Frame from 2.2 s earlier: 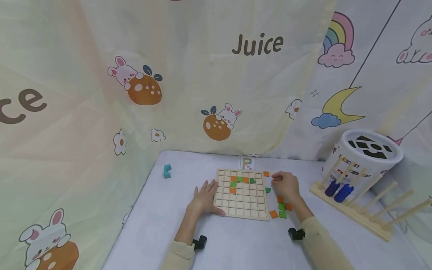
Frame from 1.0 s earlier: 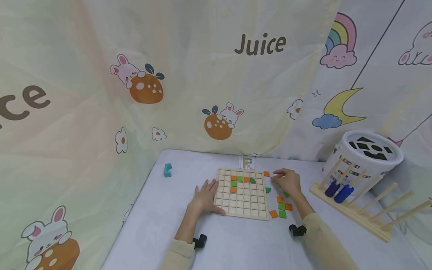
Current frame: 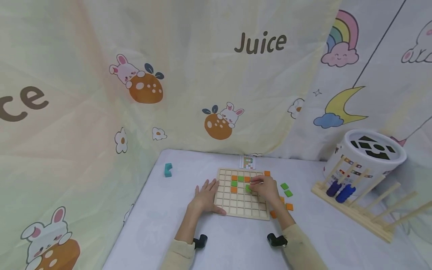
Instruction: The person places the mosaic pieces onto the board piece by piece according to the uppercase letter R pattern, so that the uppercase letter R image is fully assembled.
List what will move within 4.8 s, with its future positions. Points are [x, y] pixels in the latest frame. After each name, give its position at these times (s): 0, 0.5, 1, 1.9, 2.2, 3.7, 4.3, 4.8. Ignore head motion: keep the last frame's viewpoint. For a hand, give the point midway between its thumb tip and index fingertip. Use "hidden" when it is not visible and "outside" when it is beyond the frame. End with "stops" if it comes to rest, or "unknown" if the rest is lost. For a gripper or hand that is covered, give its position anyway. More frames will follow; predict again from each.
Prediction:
orange square tile: [267, 173] [267, 173] [267, 173] [267, 173] [267, 173] [260, 180] [249, 190] [247, 191]
right hand: [252, 185] [243, 188] [242, 188] [255, 179] [268, 174] [263, 178] [252, 186] [250, 188]

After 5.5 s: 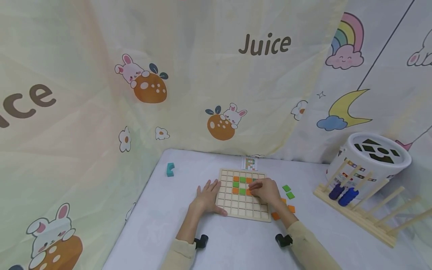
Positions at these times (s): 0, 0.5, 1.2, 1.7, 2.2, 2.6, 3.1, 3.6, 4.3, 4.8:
dark green quarter-circle tile: [270, 192] [270, 192] [271, 191] [271, 191] [265, 189] [257, 192] stops
right hand: [252, 190] [267, 184] [273, 192] [274, 192] [265, 187] [262, 189] [260, 191] [260, 191] [257, 193] [255, 195]

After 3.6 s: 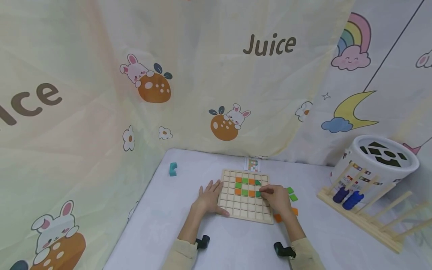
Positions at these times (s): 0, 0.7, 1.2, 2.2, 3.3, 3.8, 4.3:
light green square tile: [290, 190] [290, 190] [290, 190] hidden [288, 192] [282, 191] [272, 186]
right hand: [263, 193] [260, 194] [258, 196] [286, 185] [290, 193] [284, 191] [275, 183]

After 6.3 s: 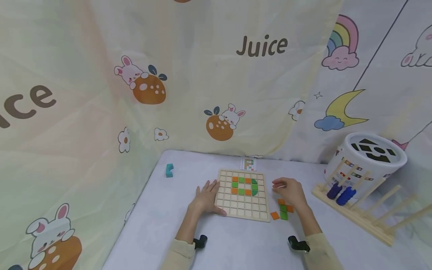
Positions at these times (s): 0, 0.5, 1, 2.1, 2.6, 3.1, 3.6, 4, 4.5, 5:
light green square tile: [283, 208] [283, 208] [283, 208] [280, 213] [267, 204] [254, 195] [240, 198] [234, 197] stops
right hand: [275, 186] [283, 199] [285, 204] [279, 212] [272, 197] [255, 191] [242, 192] [236, 193] stops

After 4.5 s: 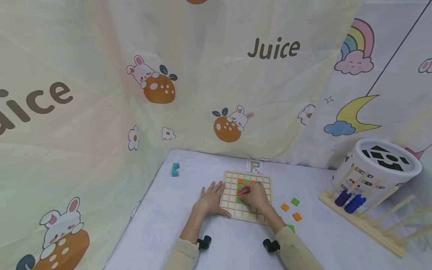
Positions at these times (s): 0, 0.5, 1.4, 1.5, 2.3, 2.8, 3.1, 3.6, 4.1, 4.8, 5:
orange square tile: [285, 207] [285, 207] [285, 207] [285, 207] [282, 204] [266, 199] [259, 200] [250, 201] stops
right hand: [240, 197] [244, 197] [279, 194] [282, 196] [284, 202] [267, 196] [261, 196] [252, 196] [248, 198] [253, 197] [259, 194]

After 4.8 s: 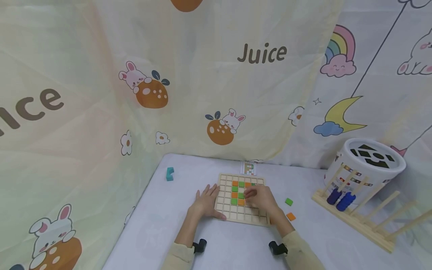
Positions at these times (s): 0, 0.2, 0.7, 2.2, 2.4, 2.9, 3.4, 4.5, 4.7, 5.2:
orange square tile: [291, 217] [291, 217] [291, 217] [291, 221] [291, 221] [287, 215] [269, 205] [234, 206] stops
right hand: [247, 199] [253, 196] [270, 195] [293, 225] [293, 225] [289, 217] [271, 205] [236, 204] stops

